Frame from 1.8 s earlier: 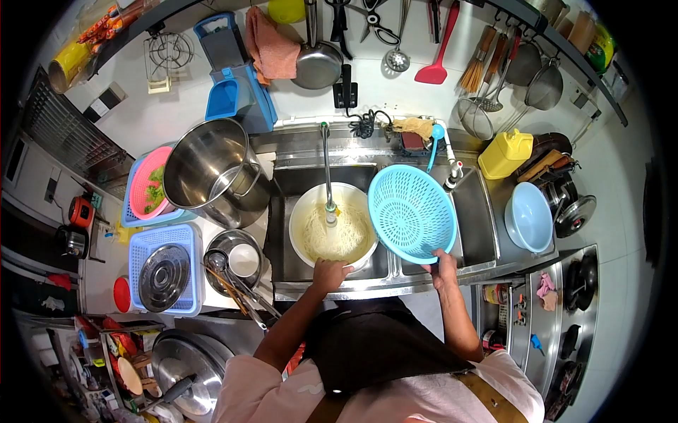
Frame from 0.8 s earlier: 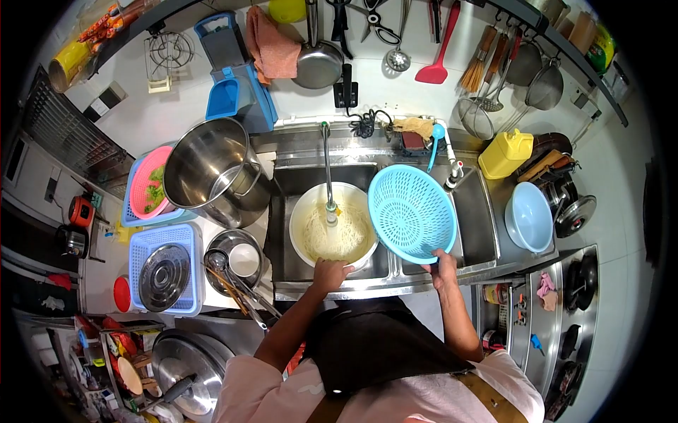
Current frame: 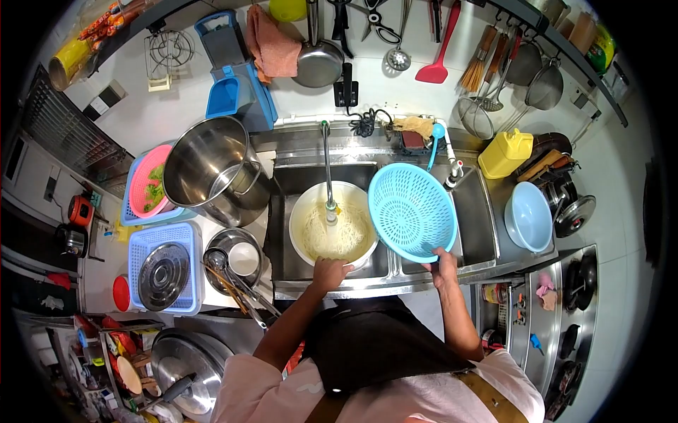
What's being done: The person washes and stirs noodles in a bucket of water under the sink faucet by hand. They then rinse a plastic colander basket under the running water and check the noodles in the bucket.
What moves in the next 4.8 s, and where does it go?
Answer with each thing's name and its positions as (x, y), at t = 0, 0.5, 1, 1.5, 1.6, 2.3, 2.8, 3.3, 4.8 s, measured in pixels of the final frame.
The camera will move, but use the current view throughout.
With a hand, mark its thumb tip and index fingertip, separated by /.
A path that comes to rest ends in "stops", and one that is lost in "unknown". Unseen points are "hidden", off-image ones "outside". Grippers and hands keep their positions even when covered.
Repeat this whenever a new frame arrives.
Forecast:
light blue plastic colander: (412, 213) (412, 213) (412, 213) (412, 213) (413, 213) (458, 213) (476, 208) (469, 205) (473, 245)
long steel swivel faucet spout: (328, 171) (328, 171) (328, 171) (328, 171) (328, 171) (350, 163) (366, 139) stops
left hand: (352, 268)/(346, 267) (353, 268)/(346, 267) (352, 268)/(346, 266) (352, 268)/(346, 265) (352, 267)/(347, 265) (363, 206)/(363, 190) (402, 168)/(403, 160) (323, 206)/(317, 201) (333, 238)/(329, 234)

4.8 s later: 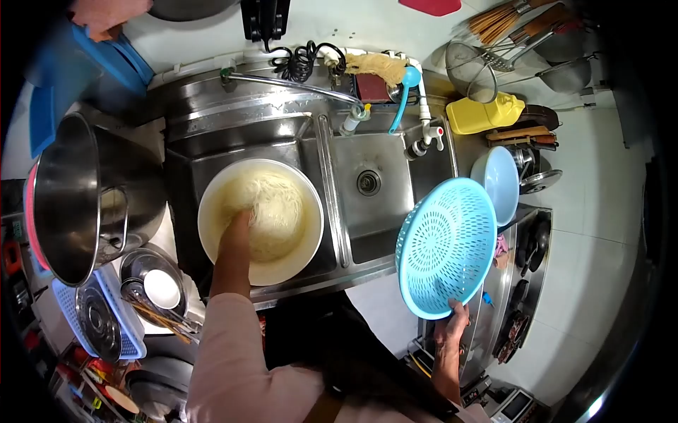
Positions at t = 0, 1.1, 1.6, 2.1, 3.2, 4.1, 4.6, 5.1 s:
light blue plastic colander: (446, 249) (457, 244) (456, 255) (455, 235) (457, 261) (452, 236) (450, 241) (457, 268)
mass of pale noodles: (269, 213) (263, 207) (267, 210) (265, 223) (266, 208) (263, 227) (264, 214) (271, 211)
left hand: (260, 215)/(254, 208) (273, 236)/(270, 232) (261, 230)/(257, 228) (258, 214)/(268, 215) (270, 214)/(268, 215) (252, 208)/(253, 196) (250, 230)/(247, 225) (271, 216)/(264, 210)
right hand: (450, 303)/(457, 285) (460, 301)/(467, 282) (458, 312)/(463, 293) (457, 297)/(462, 272) (459, 316)/(465, 298) (453, 299)/(458, 272) (454, 302)/(461, 279) (460, 321)/(467, 303)

